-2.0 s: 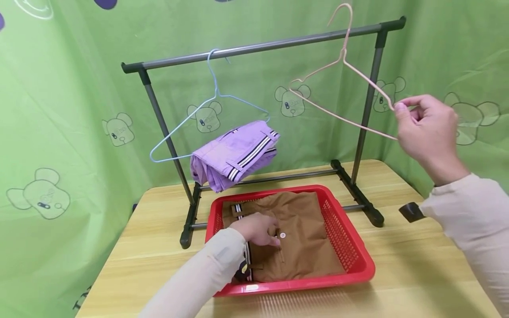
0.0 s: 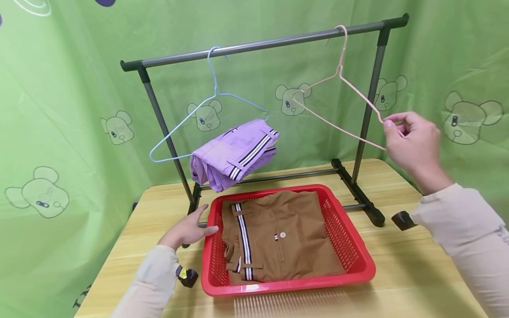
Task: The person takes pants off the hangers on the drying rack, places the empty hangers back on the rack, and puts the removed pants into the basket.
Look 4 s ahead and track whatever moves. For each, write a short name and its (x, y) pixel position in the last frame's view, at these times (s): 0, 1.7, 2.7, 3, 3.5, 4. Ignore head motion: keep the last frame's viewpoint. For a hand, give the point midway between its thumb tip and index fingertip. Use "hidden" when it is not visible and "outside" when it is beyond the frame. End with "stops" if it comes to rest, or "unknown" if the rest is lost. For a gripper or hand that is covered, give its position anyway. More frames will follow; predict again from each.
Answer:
left hand: (225, 214) (227, 216) (228, 215) (219, 203) (177, 149) (193, 131)

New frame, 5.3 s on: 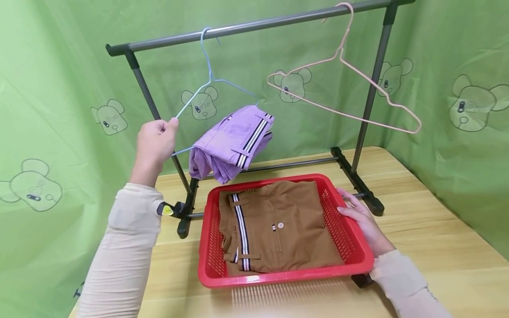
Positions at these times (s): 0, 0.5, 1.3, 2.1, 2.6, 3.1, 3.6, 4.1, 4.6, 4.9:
blue wire hanger: (210, 104) (210, 103) (211, 103) (212, 98) (210, 93) (210, 93) (207, 92) (207, 91) (209, 90) (211, 94)
folded purple pants: (231, 142) (231, 141) (233, 140) (235, 135) (234, 132) (235, 133) (233, 131) (234, 129) (236, 130) (237, 134)
left hand: (189, 129) (189, 128) (190, 127) (189, 123) (187, 121) (185, 121) (183, 121) stops

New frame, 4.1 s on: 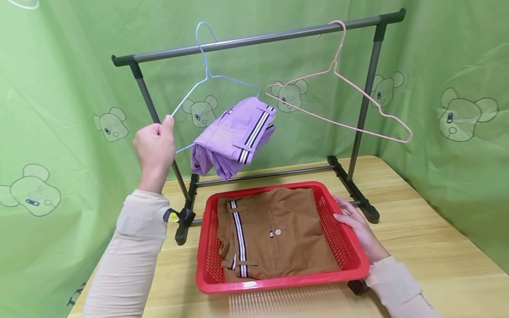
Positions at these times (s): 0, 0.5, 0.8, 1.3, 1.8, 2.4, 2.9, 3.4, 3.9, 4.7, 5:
blue wire hanger: (208, 100) (210, 100) (211, 103) (212, 108) (214, 115) (217, 118) (217, 120) (219, 123) stops
folded purple pants: (233, 137) (235, 137) (236, 141) (237, 145) (235, 151) (237, 155) (237, 156) (237, 159) stops
left hand: (184, 129) (182, 128) (183, 132) (183, 137) (185, 142) (187, 145) (187, 146) (189, 148) stops
right hand: (345, 203) (345, 203) (345, 203) (345, 203) (345, 203) (344, 202) (342, 202) (350, 188) (355, 183) (330, 168) (317, 168)

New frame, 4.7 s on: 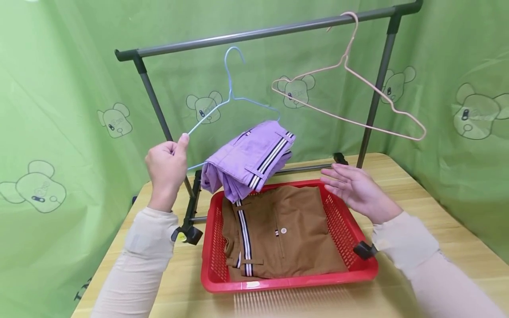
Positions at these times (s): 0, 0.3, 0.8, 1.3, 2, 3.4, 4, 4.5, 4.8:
blue wire hanger: (229, 122) (230, 121) (230, 119) (234, 118) (238, 117) (240, 122) (245, 125) stops
folded purple pants: (248, 160) (249, 158) (251, 157) (254, 156) (259, 156) stops
left hand: (198, 148) (198, 147) (198, 146) (202, 145) (206, 146) (210, 151) (215, 154) (219, 158) (219, 158)
right hand: (342, 166) (328, 166) (311, 165) (299, 164) (289, 154) (284, 147) (286, 144) stops

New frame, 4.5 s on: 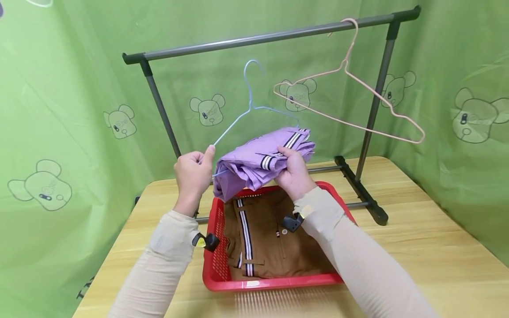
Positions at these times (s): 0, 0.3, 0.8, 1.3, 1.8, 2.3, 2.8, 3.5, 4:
blue wire hanger: (251, 129) (251, 128) (251, 134) (251, 134) (247, 134) (246, 134) (244, 135) stops
folded purple pants: (262, 162) (263, 160) (265, 157) (266, 156) (267, 154) (269, 152) (269, 151) (273, 149) (273, 148)
right hand: (289, 145) (290, 144) (290, 144) (291, 143) (292, 141) (294, 138) (295, 137) (300, 135) (303, 134)

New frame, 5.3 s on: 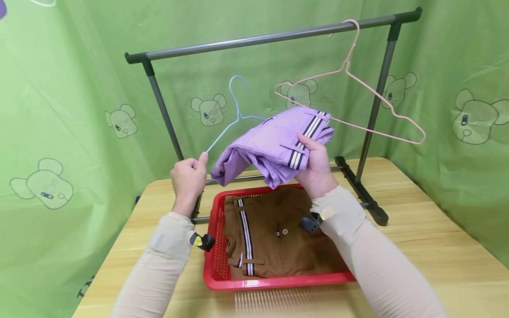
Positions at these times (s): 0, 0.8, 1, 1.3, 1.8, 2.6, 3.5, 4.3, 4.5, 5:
blue wire hanger: (238, 137) (230, 138) (230, 138) (230, 138) (228, 139) (224, 140) (223, 141) (216, 142) stops
folded purple pants: (275, 147) (280, 151) (279, 152) (278, 155) (274, 160) (266, 169) hidden (260, 186) (258, 189) (255, 195)
left hand: (217, 164) (213, 165) (212, 165) (212, 165) (211, 164) (208, 165) (206, 165) (200, 166) stops
right hand: (307, 131) (310, 134) (310, 136) (309, 139) (303, 143) (295, 151) unknown

